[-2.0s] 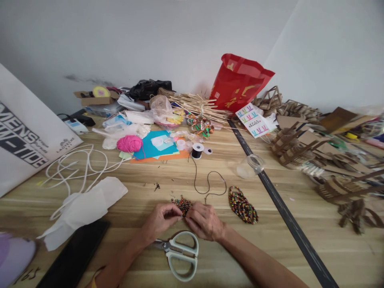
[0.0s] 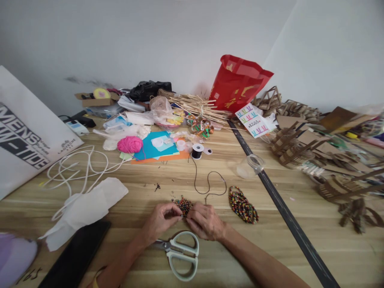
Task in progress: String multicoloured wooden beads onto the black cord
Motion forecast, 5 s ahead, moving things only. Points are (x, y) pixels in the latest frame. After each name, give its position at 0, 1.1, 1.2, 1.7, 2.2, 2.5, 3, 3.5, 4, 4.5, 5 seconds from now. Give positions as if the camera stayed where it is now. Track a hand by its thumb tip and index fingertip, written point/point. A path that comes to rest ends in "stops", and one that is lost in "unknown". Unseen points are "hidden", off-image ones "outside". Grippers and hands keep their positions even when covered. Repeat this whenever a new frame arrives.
right hand: (188, 220)/(188, 222) (188, 220)/(188, 222) (188, 221)/(188, 222) (188, 221)/(188, 222) (188, 220)/(188, 222) (188, 220)/(188, 221) (188, 220)/(188, 222) (188, 222)/(187, 221) (187, 222)/(184, 219) (194, 221)/(194, 221) (185, 235)/(186, 222)

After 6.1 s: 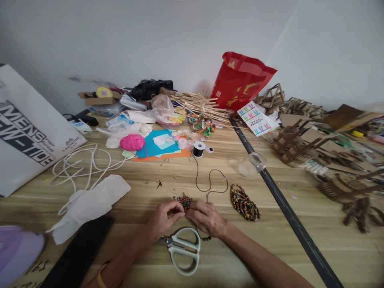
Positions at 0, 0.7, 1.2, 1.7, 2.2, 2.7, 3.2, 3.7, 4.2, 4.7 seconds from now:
left hand: (183, 213)/(182, 217) (176, 208)/(176, 210) (175, 214)/(177, 216) (174, 210)/(178, 213) (179, 214)/(183, 217) (176, 212)/(179, 214) (183, 213)/(186, 213) (182, 211)/(184, 216) (175, 199)/(177, 201) (171, 198)/(178, 196)
right hand: (190, 216)/(187, 216) (193, 209)/(191, 210) (192, 208)/(190, 209) (192, 208)/(190, 209) (192, 208)/(190, 209) (192, 208)/(190, 209) (190, 214)/(188, 214) (189, 214)/(187, 213) (195, 202)/(193, 205) (197, 197)/(197, 201)

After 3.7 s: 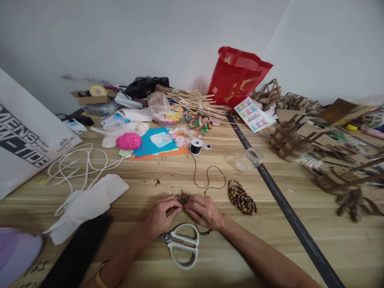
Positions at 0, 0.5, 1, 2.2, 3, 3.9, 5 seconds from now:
left hand: (180, 208)/(182, 212) (172, 196)/(175, 198) (169, 195)/(176, 194) (178, 193)/(181, 196) (181, 194)/(190, 191) (180, 193)/(187, 192) (186, 208)/(187, 210)
right hand: (187, 211)/(185, 210) (193, 198)/(191, 201) (195, 194)/(195, 197) (194, 194)/(194, 197) (194, 193)/(193, 197) (195, 191)/(194, 194) (193, 195)/(192, 197)

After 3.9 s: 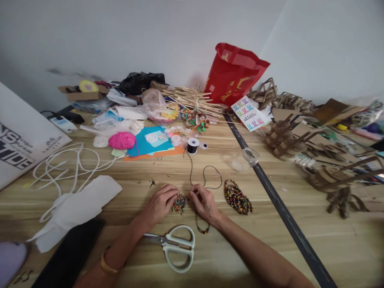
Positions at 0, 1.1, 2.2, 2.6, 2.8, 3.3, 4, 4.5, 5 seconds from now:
left hand: (175, 195)/(183, 193) (181, 210)/(182, 212) (180, 204)/(180, 210) (178, 202)/(180, 207) (178, 205)/(180, 209) (181, 211)/(183, 214) (181, 209)/(182, 213) (178, 202)/(179, 204) (179, 204)/(180, 203)
right hand: (191, 193)/(190, 195) (189, 196)/(188, 199) (185, 208)/(182, 208) (187, 205)/(184, 205) (188, 202)/(185, 204) (188, 201)/(185, 203) (190, 198)/(188, 201) (189, 199)/(188, 201) (187, 206)/(185, 206)

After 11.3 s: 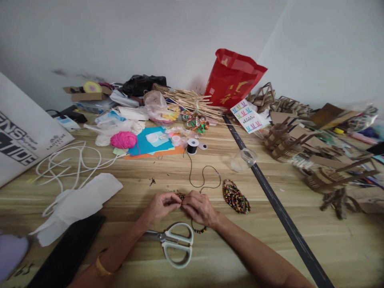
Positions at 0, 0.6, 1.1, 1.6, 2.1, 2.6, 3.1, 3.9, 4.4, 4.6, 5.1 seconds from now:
right hand: (185, 207)/(183, 207) (184, 207)/(183, 207) (182, 210)/(184, 209) (185, 215)/(187, 213) (183, 212)/(184, 208) (185, 205)/(183, 206) (189, 200)/(188, 202) stops

